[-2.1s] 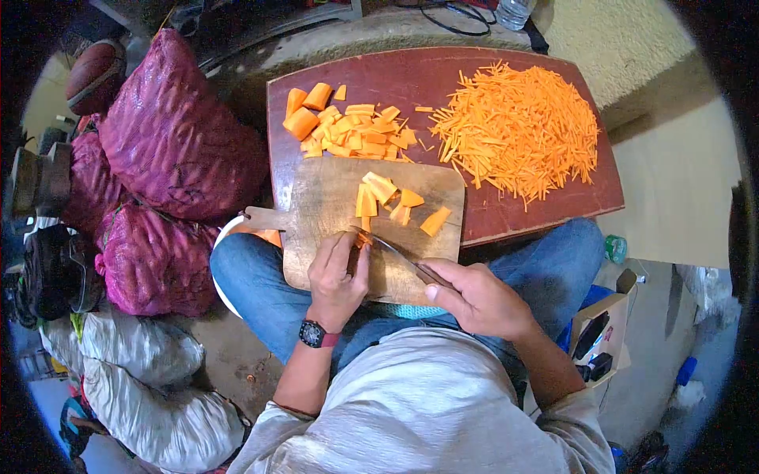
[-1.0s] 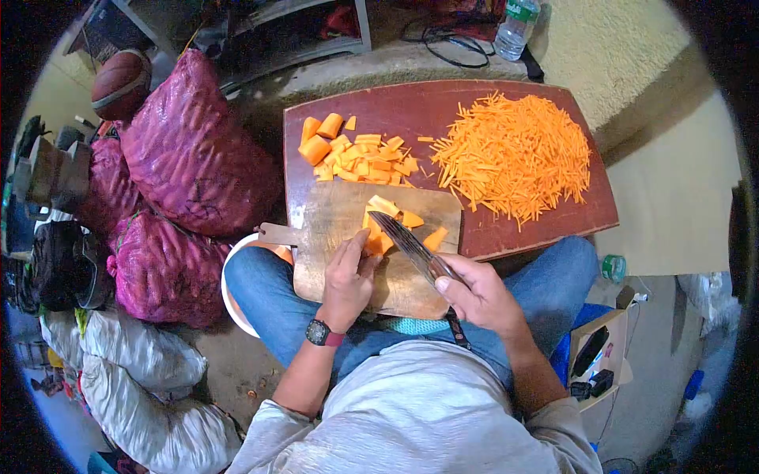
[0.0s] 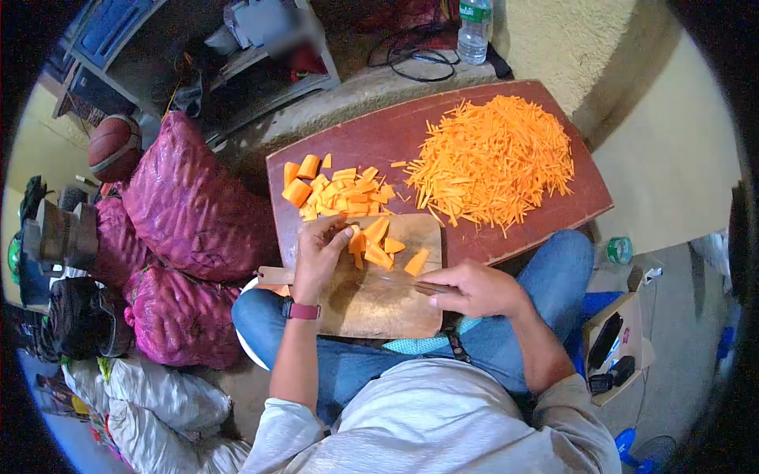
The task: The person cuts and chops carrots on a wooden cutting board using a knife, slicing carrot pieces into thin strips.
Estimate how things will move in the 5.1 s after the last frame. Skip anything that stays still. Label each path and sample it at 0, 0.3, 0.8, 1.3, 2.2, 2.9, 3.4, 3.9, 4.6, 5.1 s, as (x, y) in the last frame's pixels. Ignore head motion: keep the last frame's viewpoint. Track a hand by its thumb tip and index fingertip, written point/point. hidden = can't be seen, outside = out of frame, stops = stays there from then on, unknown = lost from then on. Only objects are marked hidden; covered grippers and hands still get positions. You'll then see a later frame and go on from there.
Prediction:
cleaver knife with wooden handle: (406, 284) (408, 271) (379, 211) (392, 233) (400, 263) stops
bunch of flat carrot slices: (379, 244) (372, 243) (364, 206) (367, 196) stops
left hand: (346, 232)/(341, 219) (343, 239)/(340, 224) (322, 231)/(318, 218) (301, 226)/(296, 206) (338, 231)/(326, 205) (268, 336)/(259, 327) (282, 337)/(270, 331) (287, 337)/(281, 333) (311, 348)/(295, 335) (276, 327)/(273, 332)
right hand: (434, 305)/(417, 285) (447, 279)/(426, 263) (410, 220)/(396, 205) (424, 249)/(415, 229) (421, 292)/(406, 269) stops

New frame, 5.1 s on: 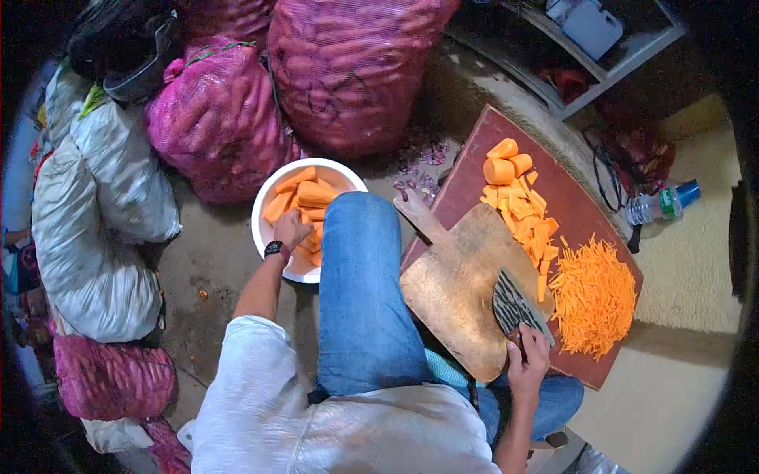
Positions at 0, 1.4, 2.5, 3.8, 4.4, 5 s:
cleaver knife with wooden handle: (516, 314) (518, 315) (516, 312) (539, 346) (522, 346) (525, 338)
tapered peeled carrot: (296, 217) (470, 195) stops
thick peeled carrot with slanted tip: hidden hidden (285, 223) (511, 290) (509, 307) (506, 305)
left hand: (309, 222)/(299, 222) (399, 153)/(401, 128) (295, 234)/(281, 232) (491, 315)/(513, 294) (488, 336)/(506, 319) (489, 335)/(505, 318)
right hand: (512, 346)/(522, 325) (514, 346)/(524, 326) (513, 344)/(523, 326) (531, 374)/(545, 346) (523, 384)/(529, 356) (525, 381)/(532, 353)

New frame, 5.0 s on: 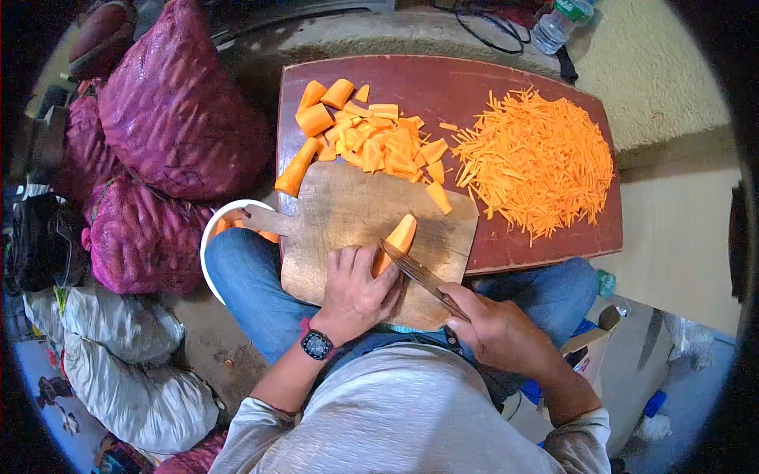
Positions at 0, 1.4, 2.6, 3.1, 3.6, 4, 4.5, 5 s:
cleaver knife with wooden handle: (422, 277) (399, 296) (446, 248) (451, 259) (452, 262) (459, 258) (459, 257) (449, 258)
thick peeled carrot with slanted tip: (393, 246) (386, 257) (391, 242) (393, 222) (400, 208) (391, 195) (361, 107) (348, 103)
left hand: (395, 286)/(396, 262) (376, 302)/(374, 278) (393, 272)/(388, 237) (400, 247)/(385, 224) (393, 238)/(387, 212) (396, 223)/(383, 204) (377, 123)/(359, 110) (360, 100)/(345, 101)
right hand: (450, 326)/(444, 288) (430, 342)/(432, 315) (455, 285)/(453, 268) (454, 291)/(449, 271) (455, 297)/(450, 270) (466, 298)/(455, 278) (466, 299)/(457, 273) (457, 300)/(452, 273)

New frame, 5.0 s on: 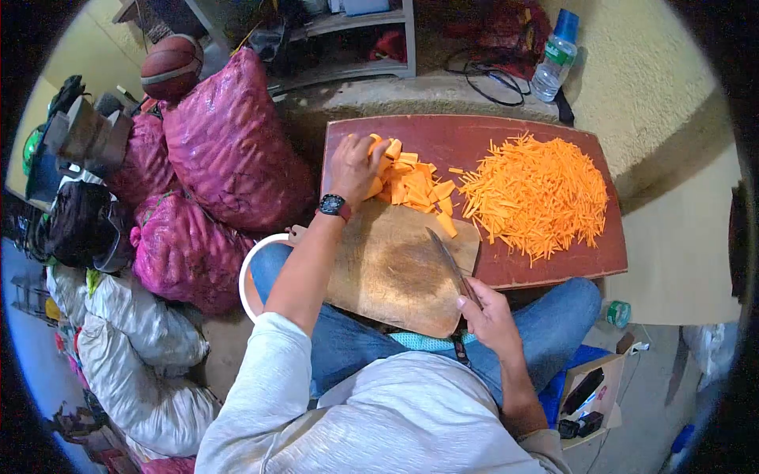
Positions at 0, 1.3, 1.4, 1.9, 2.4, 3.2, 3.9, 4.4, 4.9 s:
cleaver knife with wooden handle: (452, 265) (425, 286) (425, 287) (417, 290) (416, 291) (427, 289) stops
thick peeled carrot with slanted tip: (377, 152) (372, 176) stops
long peeled carrot: hidden (261, 285) (261, 286) (238, 283) (255, 302) (267, 294) stops
left hand: (385, 147)/(374, 148) (280, 295)/(267, 292) (282, 298)/(270, 294) (255, 305)/(243, 294) (271, 303)/(263, 298) (283, 300)/(278, 294) (278, 305)/(257, 294) (275, 305)/(268, 301) (291, 305)/(281, 308)
right hand: (458, 299)/(455, 280) (430, 323)/(436, 284) (431, 323)/(437, 285) (428, 327)/(433, 285) (430, 329)/(433, 287) (430, 329)/(438, 289) stops

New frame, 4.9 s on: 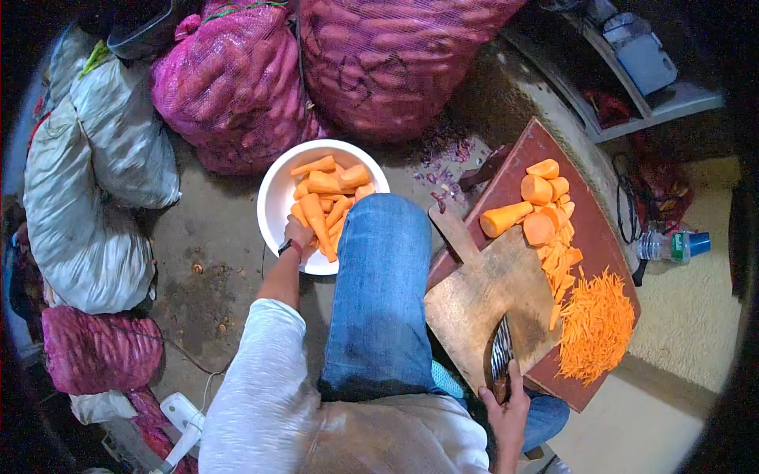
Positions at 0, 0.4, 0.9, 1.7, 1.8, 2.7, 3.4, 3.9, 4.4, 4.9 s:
cleaver knife with wooden handle: (500, 355) (502, 357) (542, 373) (532, 374) (529, 374) (529, 366) (518, 339) (517, 361) (509, 364) (553, 346)
slim peeled carrot: (302, 243) (279, 217) (525, 318) (523, 328) (522, 327) (519, 327) (521, 325) (514, 330) (512, 329) (520, 329)
left hand: (309, 225)/(295, 219) (272, 223)/(267, 214) (497, 331)/(509, 312) (505, 342)/(523, 330) (506, 340)/(523, 328) (499, 342)/(520, 331) (501, 342)/(524, 333) (490, 343)/(503, 334) (489, 343)/(501, 335) (497, 346)/(517, 320)
right hand: (482, 391)/(510, 364) (489, 393)/(518, 363) (524, 406)/(534, 381) (525, 403)/(530, 380) (522, 404)/(528, 380) (523, 401)/(534, 378) (515, 377)/(522, 358) (514, 397)/(519, 380) (507, 392)/(511, 381) (540, 383)/(543, 370)

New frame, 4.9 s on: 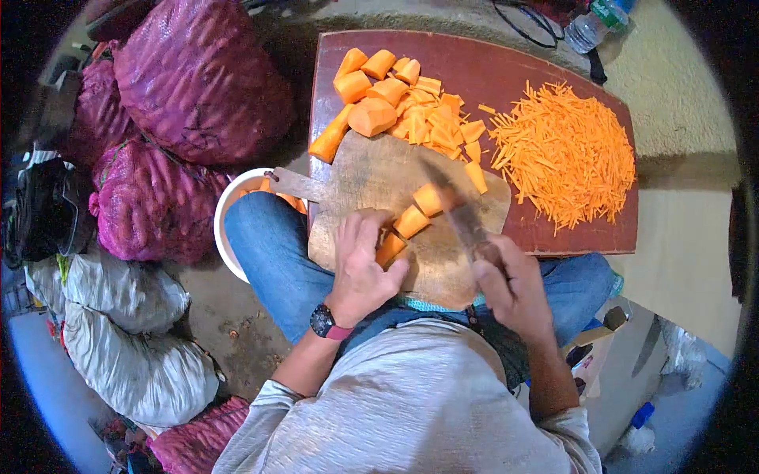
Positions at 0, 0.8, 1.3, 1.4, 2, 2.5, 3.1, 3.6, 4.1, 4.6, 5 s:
cleaver knife with wooden handle: (460, 216) (480, 163) (493, 182) (496, 181) (487, 261) (473, 267) (459, 272) (465, 272) (462, 268) (460, 278) (442, 254)
slim peeled carrot: (410, 222) (421, 119) (429, 119) (430, 119) hidden hidden hidden hidden hidden hidden hidden
short carrot chunk: (410, 222) (410, 123) (410, 124) (410, 125) (430, 224) (431, 242) (399, 246) (413, 225) (422, 239) stops
left hand: (401, 253)/(390, 218) (421, 142)/(422, 106) (421, 147)/(421, 117) (421, 143)/(420, 120) (424, 241)/(431, 221) (426, 261)/(427, 233) (399, 260)/(395, 235) (415, 246)/(420, 218) (418, 257)/(421, 240) (410, 263)/(424, 241) (409, 261)/(424, 241)
right hand: (472, 268)/(473, 249) (478, 190)/(477, 196) (496, 206)/(493, 212) (495, 208)/(493, 215) (488, 300)/(484, 290) (479, 301)/(480, 289) (471, 307)/(470, 302) (471, 305)/(470, 302) (470, 305)/(465, 288) (481, 329)/(482, 294) (459, 296)/(458, 266)

